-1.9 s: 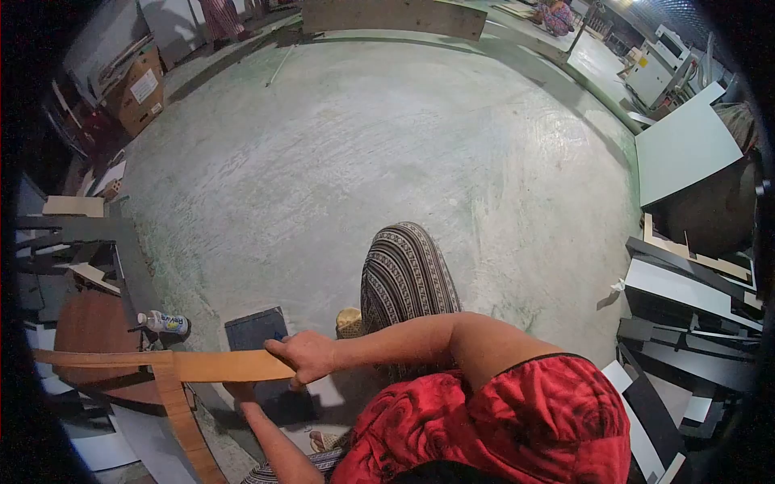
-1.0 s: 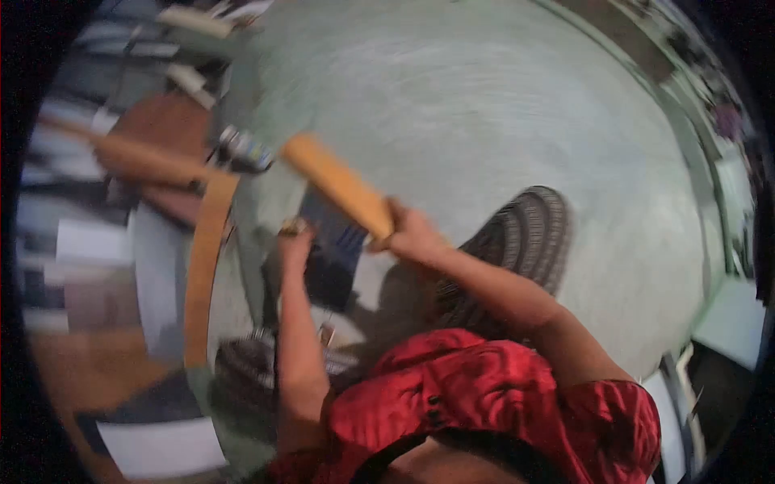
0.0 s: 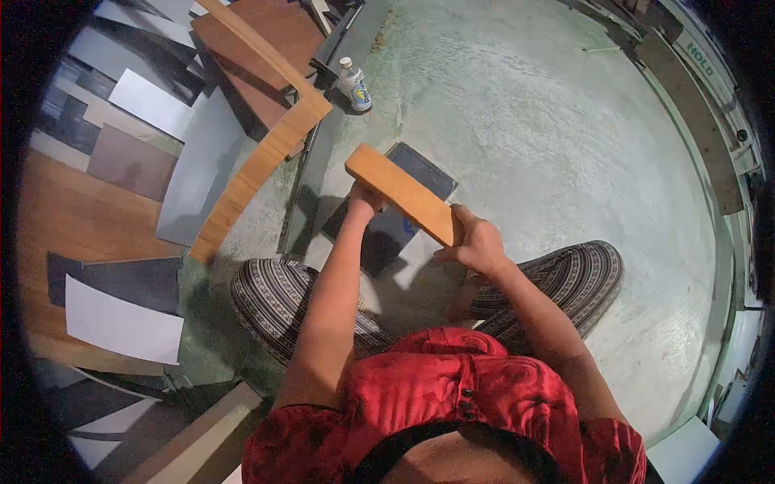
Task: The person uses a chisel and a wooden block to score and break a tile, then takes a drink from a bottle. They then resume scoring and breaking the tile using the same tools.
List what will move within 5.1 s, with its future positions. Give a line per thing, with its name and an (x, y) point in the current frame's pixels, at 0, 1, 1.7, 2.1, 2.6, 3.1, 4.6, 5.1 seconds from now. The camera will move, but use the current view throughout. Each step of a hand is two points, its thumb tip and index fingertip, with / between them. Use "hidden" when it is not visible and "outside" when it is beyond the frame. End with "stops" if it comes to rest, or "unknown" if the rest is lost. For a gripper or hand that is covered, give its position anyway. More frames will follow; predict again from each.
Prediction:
orange wooden block: (404, 195) (392, 196) (388, 187) (393, 190) (388, 192) (390, 191) (389, 192) (395, 188)
left hand: (386, 182)/(383, 169) (359, 173)/(370, 167) (373, 180)/(371, 176) (373, 180)/(370, 179) (379, 184)/(373, 178) (372, 176)/(373, 172) (354, 172)/(367, 167) (362, 177)/(370, 176)
right hand: (444, 256)/(452, 212) (432, 253)/(441, 209) (426, 252)/(435, 206) (431, 254)/(441, 208) (424, 252)/(437, 207) (426, 251)/(437, 211) (427, 253)/(439, 208) (426, 255)/(445, 206)

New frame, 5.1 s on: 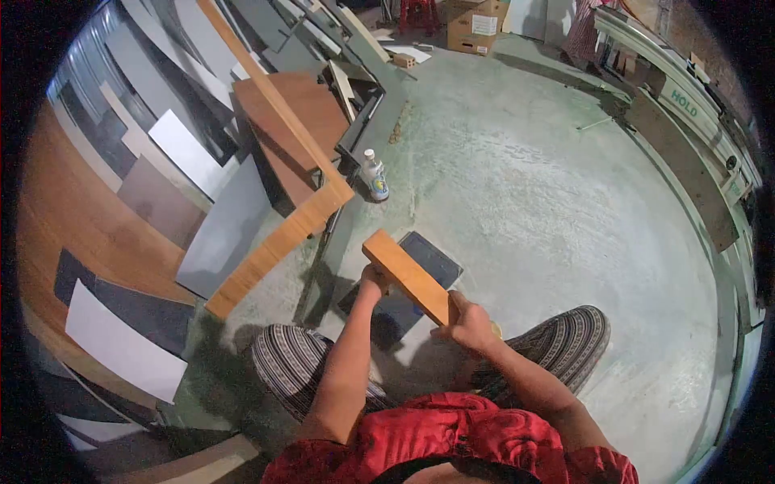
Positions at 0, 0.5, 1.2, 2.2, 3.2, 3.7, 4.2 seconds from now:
left hand: (379, 264)/(385, 264) (387, 264)/(389, 262) (389, 260)/(391, 258) (388, 260)/(392, 257) (393, 262)/(397, 258) (389, 259)/(392, 255) (400, 266)/(398, 261)

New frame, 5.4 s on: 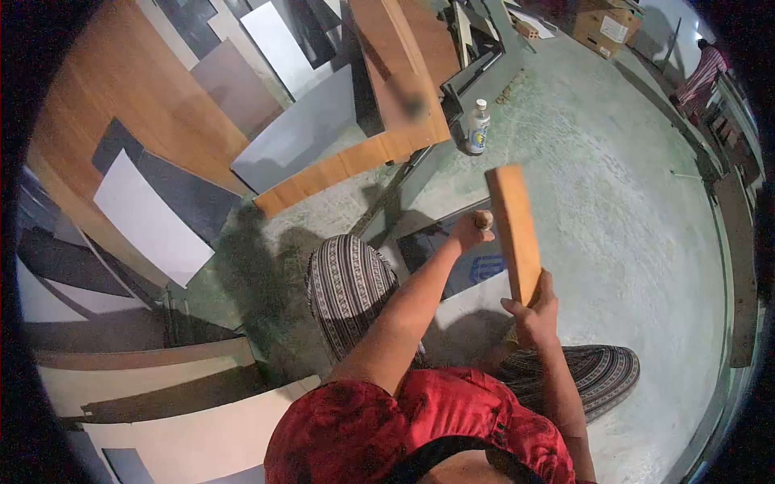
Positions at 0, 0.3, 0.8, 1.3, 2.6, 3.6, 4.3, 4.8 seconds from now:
orange wooden block: (516, 234) (512, 240) (517, 239) (519, 237) (508, 249) stops
right hand: (509, 304)/(530, 274) (506, 309)/(525, 277) (506, 309)/(530, 275) (506, 307)/(531, 274) (504, 317)/(531, 293) stops

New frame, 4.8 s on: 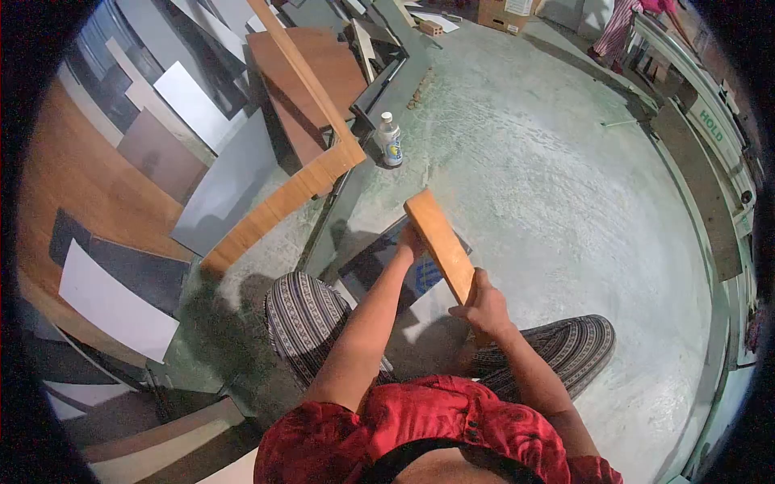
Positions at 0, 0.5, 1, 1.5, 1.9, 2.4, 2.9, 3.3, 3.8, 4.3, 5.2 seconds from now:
orange wooden block: (441, 246) (441, 247) (444, 243) (447, 241) (503, 276) (493, 287) (495, 221) (450, 234) (449, 236) (474, 223) (483, 284)
wooden-handled chisel: hidden hidden hidden hidden (401, 219) (410, 221) (419, 223) stops
left hand: (430, 229)/(430, 222) (428, 228)/(428, 219) (431, 230)/(427, 221) (428, 228)/(429, 224) (421, 224)/(413, 219) (427, 229)/(421, 222) (434, 231)/(428, 225) (422, 233)/(421, 228) (427, 232)/(423, 222) stops
right hand: (455, 310)/(475, 276) (455, 311)/(476, 274) (457, 305)/(477, 269) (459, 303)/(475, 271) (495, 271)/(495, 278) (484, 283)/(485, 291) (478, 281)/(499, 257) (462, 304)/(485, 263) (461, 306)/(482, 265) (471, 289)/(491, 260) (472, 289)/(476, 293)

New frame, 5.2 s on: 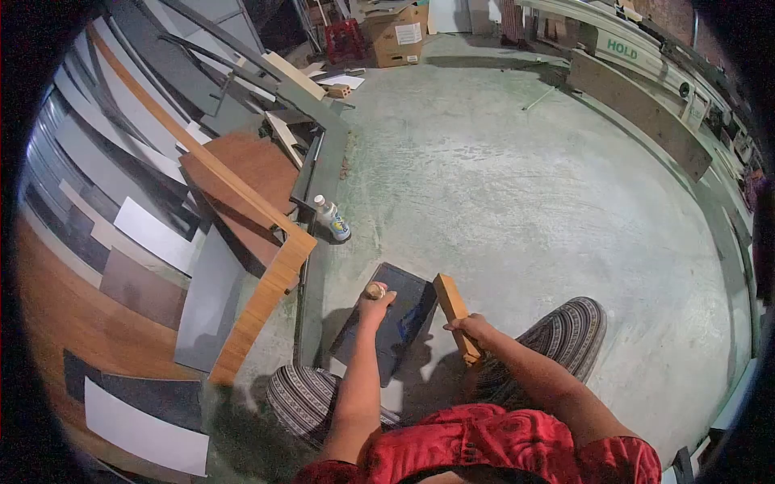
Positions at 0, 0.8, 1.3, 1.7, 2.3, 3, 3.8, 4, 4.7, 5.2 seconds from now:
orange wooden block: (458, 318) (400, 288) (398, 281) (398, 284) (395, 289) (396, 288) (398, 289) (400, 296) (395, 304) (394, 304)
left hand: (394, 294)/(386, 288) (383, 287)/(381, 282) (390, 289)/(390, 283) (394, 293)/(388, 284) (388, 293)/(382, 280) (392, 292)/(387, 282) (382, 285)/(383, 278) (376, 282)/(383, 276) (379, 285)/(376, 277) (381, 289)/(382, 281)
right hand: (447, 327)/(455, 328) (436, 343)/(442, 300) (437, 339)/(443, 295) (434, 341)/(442, 295) (433, 347)/(438, 301) (433, 347)/(440, 301) (434, 344)/(442, 301) (437, 346)/(442, 308) stops

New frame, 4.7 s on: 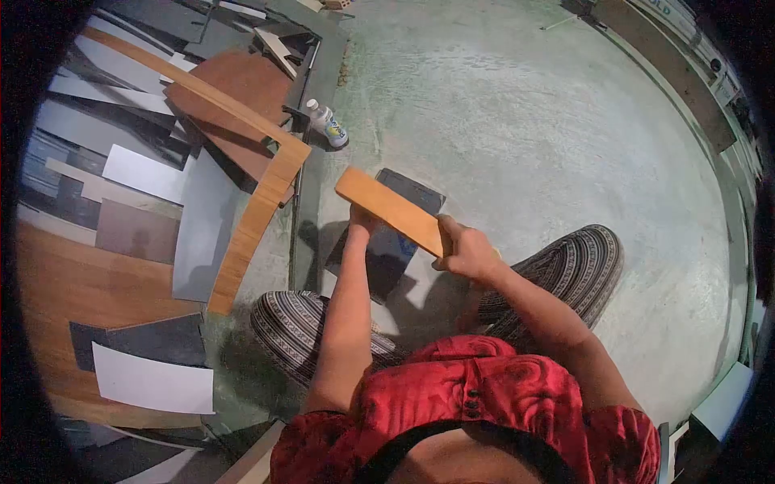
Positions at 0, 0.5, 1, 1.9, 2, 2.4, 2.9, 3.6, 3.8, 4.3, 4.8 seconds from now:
orange wooden block: (391, 212) (391, 213) (393, 213) (395, 194) (395, 196) (392, 195) (393, 193) (394, 209) (396, 208) (399, 200) (388, 202)

